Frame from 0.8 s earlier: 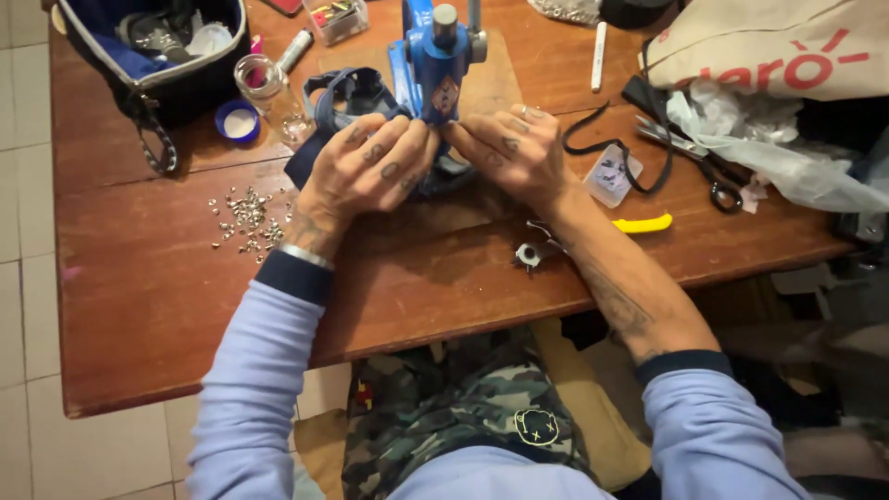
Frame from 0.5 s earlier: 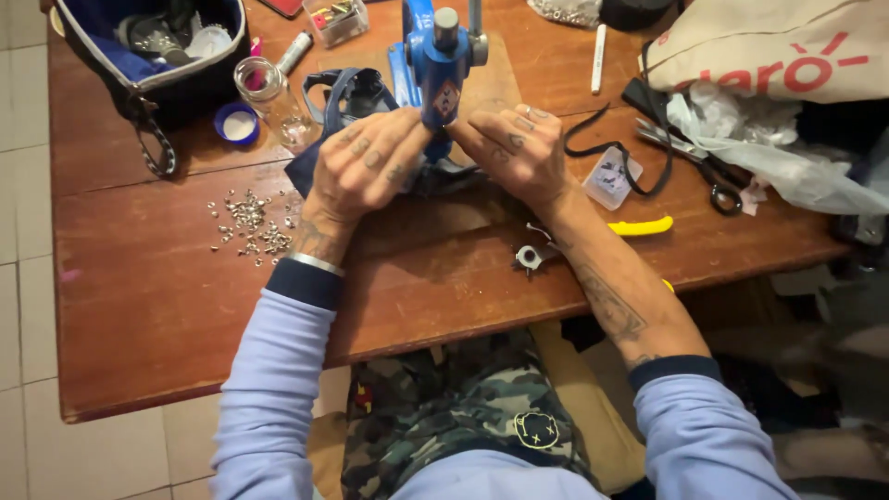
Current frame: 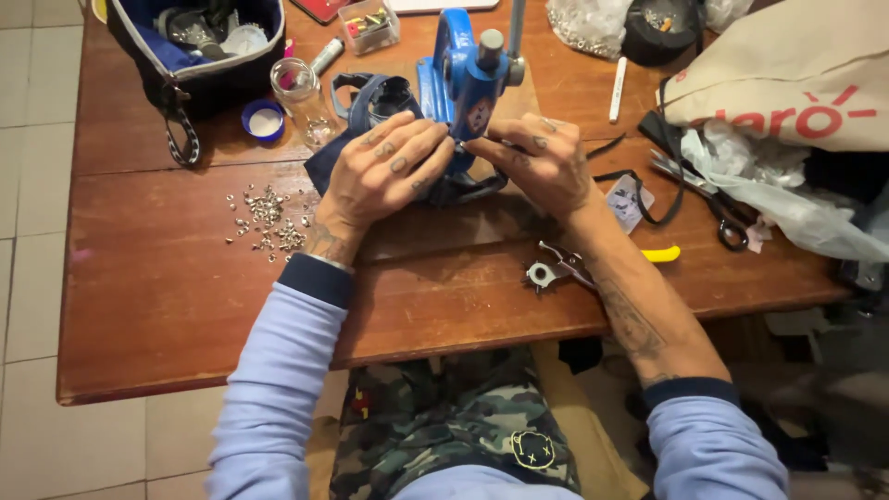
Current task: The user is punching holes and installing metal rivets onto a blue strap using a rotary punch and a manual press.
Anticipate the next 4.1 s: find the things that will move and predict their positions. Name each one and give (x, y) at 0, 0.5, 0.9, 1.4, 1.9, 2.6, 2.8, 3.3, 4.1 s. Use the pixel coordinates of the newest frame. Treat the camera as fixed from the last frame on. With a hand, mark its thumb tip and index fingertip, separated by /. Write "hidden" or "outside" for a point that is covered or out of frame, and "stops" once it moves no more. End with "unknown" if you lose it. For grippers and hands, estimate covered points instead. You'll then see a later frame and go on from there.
metal lever of blue press: (517, 25) (517, 25) (517, 25) (517, 25) (524, 27) (530, 97) (501, 129) (506, 154) (539, 23)
left hand: (434, 151)/(452, 138) (434, 157)/(456, 137) (454, 151)/(451, 133) (462, 155)/(457, 131) (464, 148)/(458, 124) (462, 151)/(458, 128) (460, 151)/(456, 129) (463, 155)/(456, 131) (469, 166)/(468, 147)
right hand: (483, 146)/(469, 140) (490, 146)/(472, 137) (492, 140)/(465, 133) (491, 148)/(475, 138) (590, 55)/(596, 51) (733, 167)/(645, 142) (672, 289)/(612, 227) (605, 358)/(581, 302) (562, 85)/(577, 21)

